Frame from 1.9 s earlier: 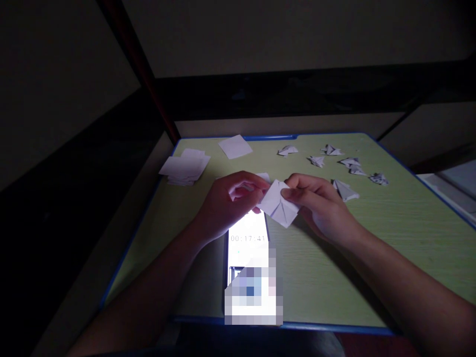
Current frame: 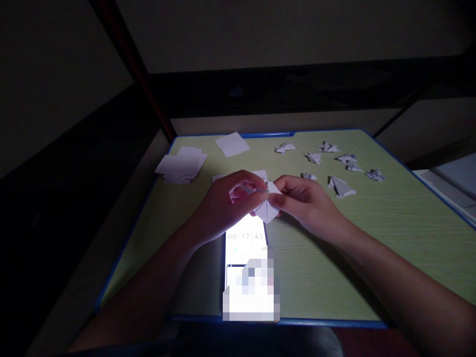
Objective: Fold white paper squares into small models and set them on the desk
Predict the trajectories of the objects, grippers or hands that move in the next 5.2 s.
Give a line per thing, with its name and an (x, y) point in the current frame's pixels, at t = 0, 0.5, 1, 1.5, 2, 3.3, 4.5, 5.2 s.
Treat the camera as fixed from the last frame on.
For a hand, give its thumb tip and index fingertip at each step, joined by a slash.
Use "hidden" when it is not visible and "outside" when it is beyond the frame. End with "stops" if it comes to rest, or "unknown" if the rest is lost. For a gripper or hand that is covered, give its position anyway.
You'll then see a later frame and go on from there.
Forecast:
partly folded white paper model: (268, 201) (265, 201) (267, 199) (270, 199) (267, 201) (271, 202) (273, 212) (271, 212)
left hand: (266, 197)/(265, 194) (263, 195)/(264, 182) (261, 195)/(262, 186) (264, 192)/(263, 198) (263, 192)/(262, 200) (261, 195)/(258, 204) (269, 202)/(261, 215) (266, 196)/(259, 215)
right hand: (267, 198)/(277, 206) (265, 200)/(274, 206) (260, 203)/(271, 209) (265, 199)/(271, 206) (269, 191)/(274, 209) (262, 204)/(267, 210) (271, 192)/(280, 205) (270, 192)/(283, 206)

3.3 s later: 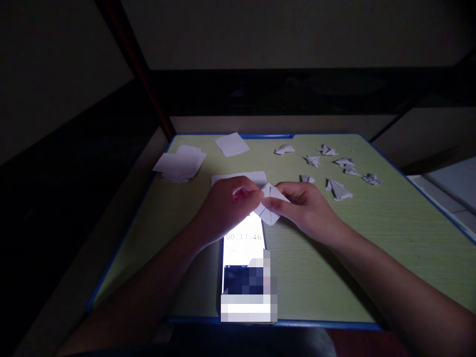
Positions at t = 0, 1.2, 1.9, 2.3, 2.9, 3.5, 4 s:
partly folded white paper model: (271, 203) (272, 213) (270, 213) (271, 201) (268, 199) (266, 198) (264, 203)
left hand: (260, 196)/(258, 205) (268, 203)/(260, 216) (266, 197)/(258, 216) (267, 199)/(263, 209) (265, 198)/(259, 210) (263, 194)/(261, 207) (261, 198)/(257, 210)
right hand: (262, 205)/(266, 211) (270, 194)/(280, 206) (270, 193)/(282, 208) (280, 180)/(285, 204) (272, 188)/(275, 199) (272, 189)/(271, 187) (269, 191)/(267, 195)

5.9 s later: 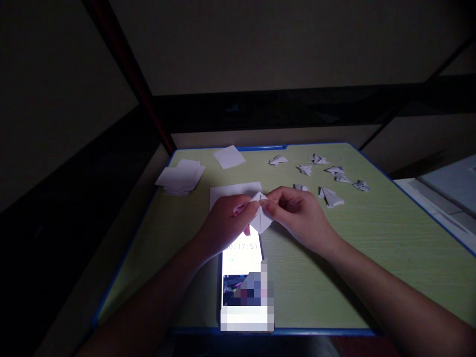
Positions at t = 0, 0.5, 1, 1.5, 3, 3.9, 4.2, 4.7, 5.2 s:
partly folded white paper model: (260, 211) (261, 215) (264, 220) (261, 215) (265, 235) (267, 210) (259, 202) (255, 203) (264, 211)
left hand: (258, 206)/(253, 226) (265, 215)/(258, 225) (265, 218)/(258, 229) (258, 206)/(254, 221) (263, 211)/(254, 227) (260, 209)/(255, 221) (252, 201)/(246, 214) (252, 198)/(246, 213) (262, 210)/(259, 219)
right hand: (259, 207)/(266, 212) (260, 208)/(264, 209) (262, 205)/(267, 210) (262, 205)/(269, 216) (258, 229)/(268, 236) (260, 207)/(270, 216) (264, 200)/(270, 216) (257, 207)/(270, 219) (265, 201)/(269, 208)

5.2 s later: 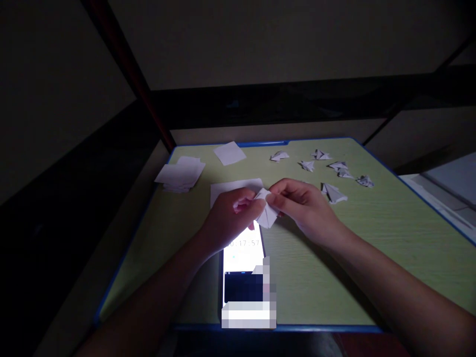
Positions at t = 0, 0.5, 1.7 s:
partly folded white paper model: (266, 207) (263, 202) (250, 192)
left hand: (264, 206)/(260, 215) (264, 213)/(265, 213) (253, 192)/(255, 197)
right hand: (266, 196)/(270, 203) (269, 193)/(276, 203) (265, 211)/(258, 200)

